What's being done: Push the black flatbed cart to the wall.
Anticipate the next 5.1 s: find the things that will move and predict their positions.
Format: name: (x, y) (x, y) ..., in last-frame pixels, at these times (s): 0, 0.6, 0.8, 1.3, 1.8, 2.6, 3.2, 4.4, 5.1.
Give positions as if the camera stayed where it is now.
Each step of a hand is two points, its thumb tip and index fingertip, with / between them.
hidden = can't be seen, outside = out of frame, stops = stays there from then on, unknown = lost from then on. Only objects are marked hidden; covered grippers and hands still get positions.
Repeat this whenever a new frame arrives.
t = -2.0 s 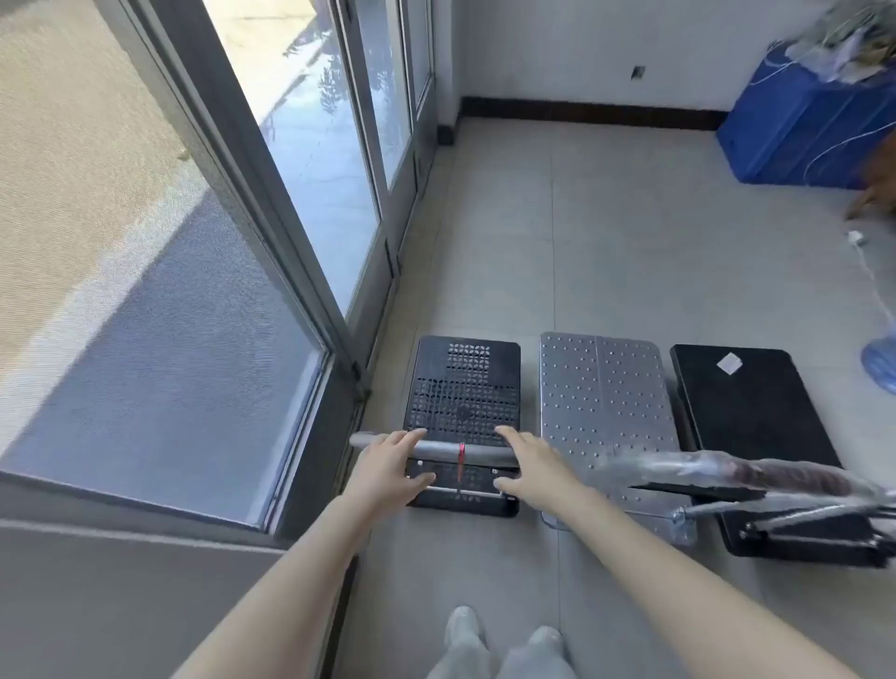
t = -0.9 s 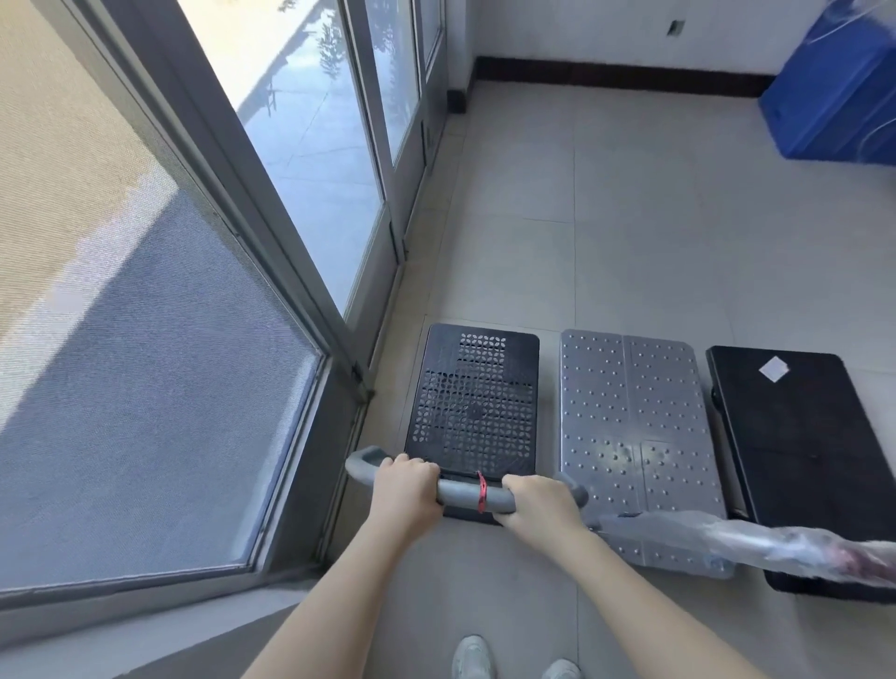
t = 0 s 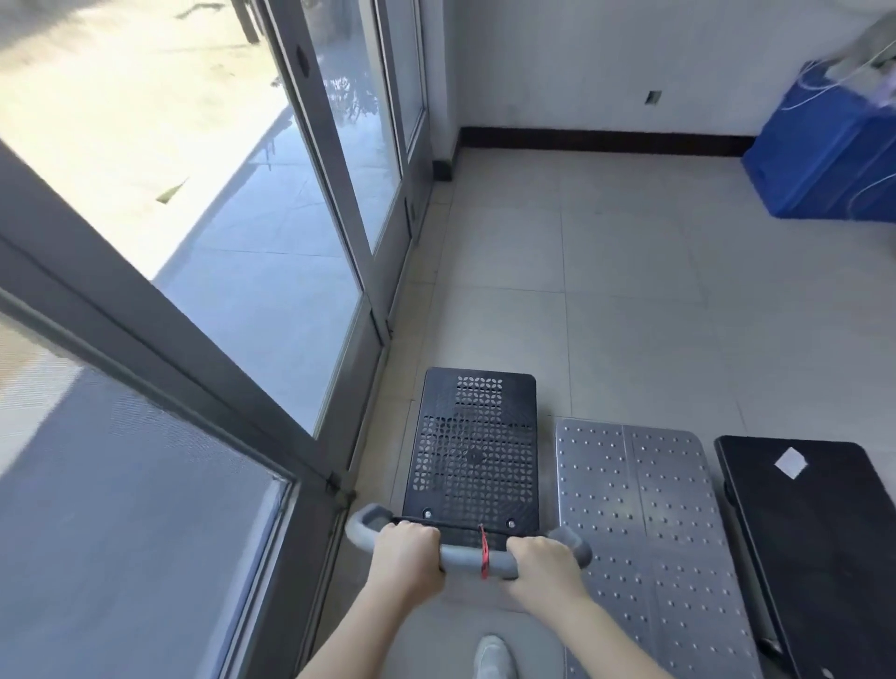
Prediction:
black perforated flatbed cart: (473, 462) (473, 337) (469, 297) (484, 221) (501, 164) (509, 95) (523, 58) (519, 18) (522, 12)
left hand: (425, 557)/(428, 553) (438, 410)/(439, 411) (438, 362)/(439, 365) (456, 270)/(456, 275) (475, 210)/(475, 217) (489, 129)/(489, 137) (509, 88)/(509, 96) (506, 43)/(506, 50) (508, 39)/(510, 40)
right hand: (506, 565)/(512, 559) (500, 411)/(508, 411) (497, 368)/(502, 363) (505, 271)/(514, 273) (513, 206)/(522, 203) (526, 127)/(529, 129) (542, 83)/(542, 89) (532, 37)/(533, 42) (536, 36)/(539, 32)

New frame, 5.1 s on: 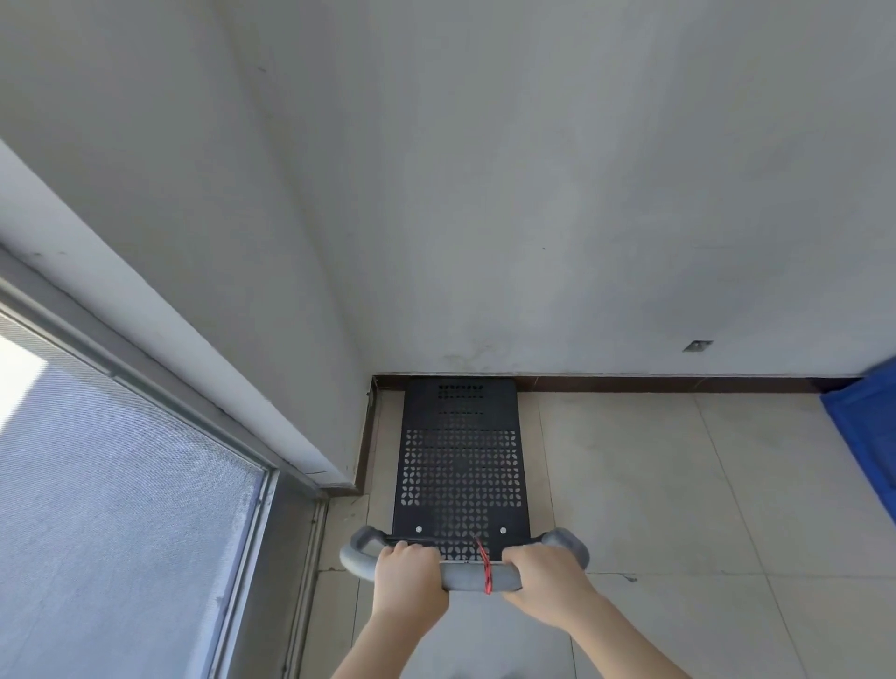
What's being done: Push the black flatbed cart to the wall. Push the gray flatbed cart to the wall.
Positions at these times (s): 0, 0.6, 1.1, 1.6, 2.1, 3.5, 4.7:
black perforated flatbed cart: (462, 472) (464, 488) (493, 627) stops
left hand: (427, 575)/(434, 575) (462, 596)/(466, 515) (616, 637)/(626, 539) unknown
right hand: (510, 576)/(520, 585) (490, 599)/(499, 528) outside/(733, 597) unknown

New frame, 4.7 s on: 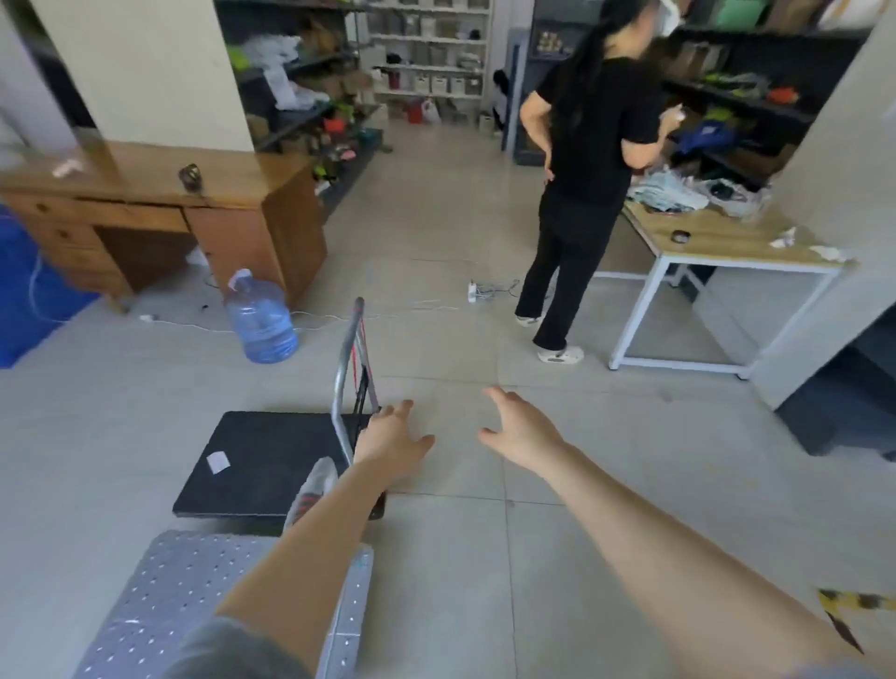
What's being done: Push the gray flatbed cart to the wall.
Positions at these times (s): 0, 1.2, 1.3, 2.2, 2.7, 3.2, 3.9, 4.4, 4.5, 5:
gray studded flatbed cart: (217, 609) (217, 609) (217, 609) (218, 552) (179, 564) (102, 549) outside outside outside outside
left hand: (431, 436)/(412, 401) (238, 507)/(169, 533) (256, 511)/(189, 546) (284, 570)/(276, 583) (222, 576)/(220, 584) (136, 574)/(133, 579) outside outside outside outside
right hand: (478, 428)/(484, 389) (265, 441)/(224, 425) (278, 454)/(233, 441) (301, 523)/(293, 522) (242, 521)/(243, 521) (161, 522)/(162, 520) outside outside outside outside

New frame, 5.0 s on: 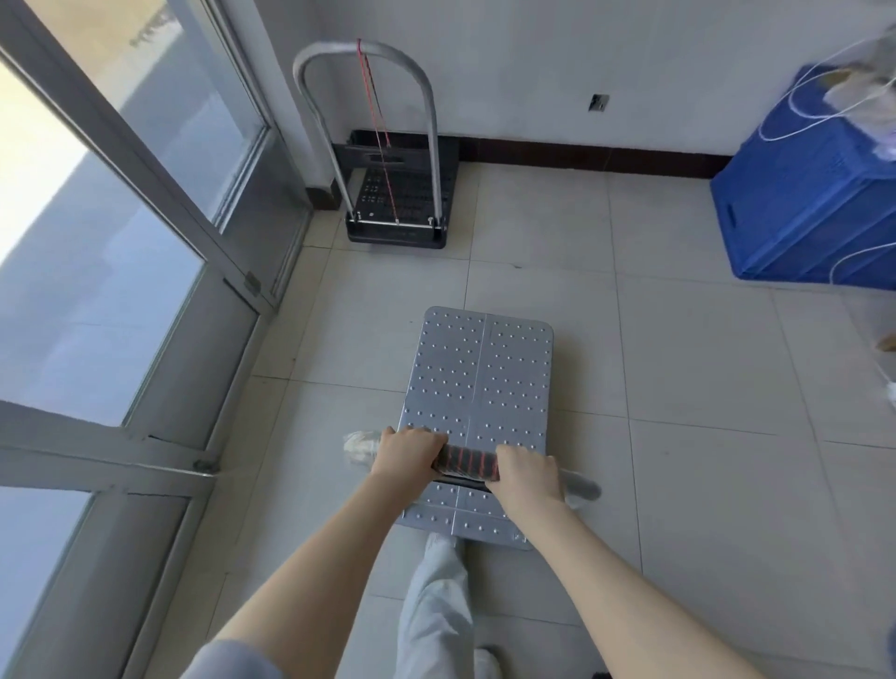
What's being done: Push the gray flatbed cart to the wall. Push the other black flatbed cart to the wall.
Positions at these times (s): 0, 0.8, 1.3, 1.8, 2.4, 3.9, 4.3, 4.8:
gray studded flatbed cart: (476, 420) (497, 286) (511, 231) (506, 190) (508, 166) (514, 206) stops
left hand: (438, 456)/(436, 445) (484, 250)/(480, 248) (510, 168)/(508, 169) (500, 107)/(501, 108) (505, 71)/(504, 72) outside outside outside
right hand: (492, 471)/(498, 459) (525, 256)/(530, 253) (551, 170)/(555, 168) (537, 109)/(541, 111) (541, 73)/(544, 74) outside outside outside

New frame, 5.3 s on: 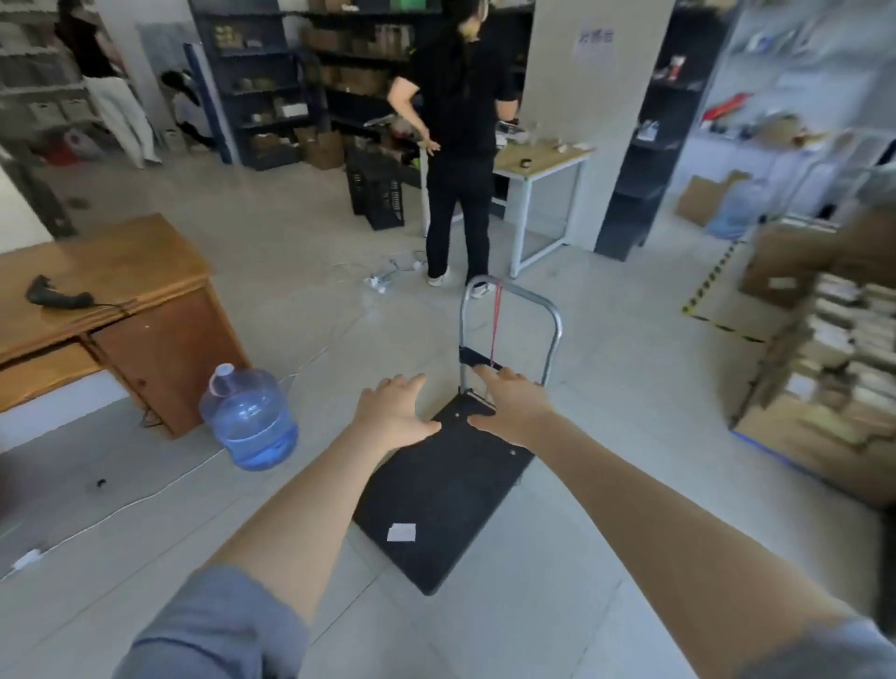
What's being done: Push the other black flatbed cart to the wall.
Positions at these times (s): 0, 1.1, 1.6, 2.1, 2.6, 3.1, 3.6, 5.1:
black flatbed cart with white sticker: (448, 483) (448, 483) (448, 483) (448, 483) (448, 483) (448, 483) (448, 483) (422, 369)
left hand: (441, 420)/(424, 372) (680, 262)/(666, 245) (644, 219)/(633, 205) (572, 214)/(549, 208) (535, 230)/(512, 230) (541, 249)/(531, 255) (533, 283)/(524, 291) (455, 366)/(456, 372)
right hand: (471, 414)/(473, 365) (719, 264)/(720, 241) (670, 214)/(666, 198) (583, 205)/(565, 194) (535, 218)/(513, 212) (529, 237)/(517, 236) (516, 277)/(509, 283) (434, 350)/(428, 352)

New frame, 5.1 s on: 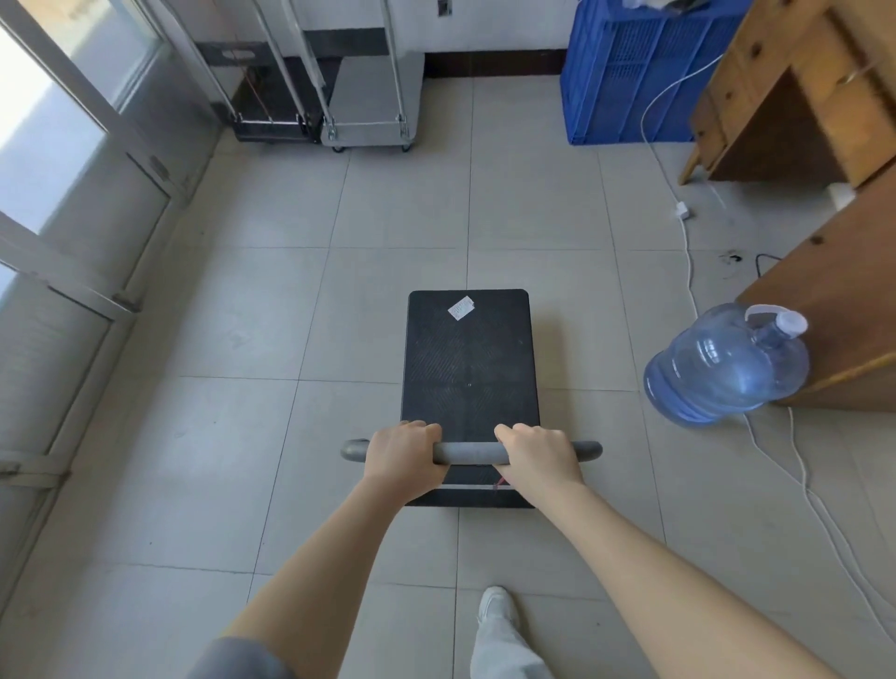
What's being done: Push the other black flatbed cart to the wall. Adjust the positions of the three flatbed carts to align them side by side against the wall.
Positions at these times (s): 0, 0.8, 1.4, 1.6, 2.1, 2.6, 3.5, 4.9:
black flatbed cart with white sticker: (470, 392) (460, 231) (469, 129) (472, 100) (465, 35) outside outside outside
left hand: (439, 451)/(433, 445) (441, 226)/(438, 223) (454, 108)/(449, 109) (457, 77)/(453, 76) (454, 10)/(451, 12) outside outside outside
right hand: (498, 450)/(504, 441) (486, 222)/(491, 220) (488, 98)/(493, 98) (494, 72)/(499, 70) (482, 5)/(487, 4) outside outside outside

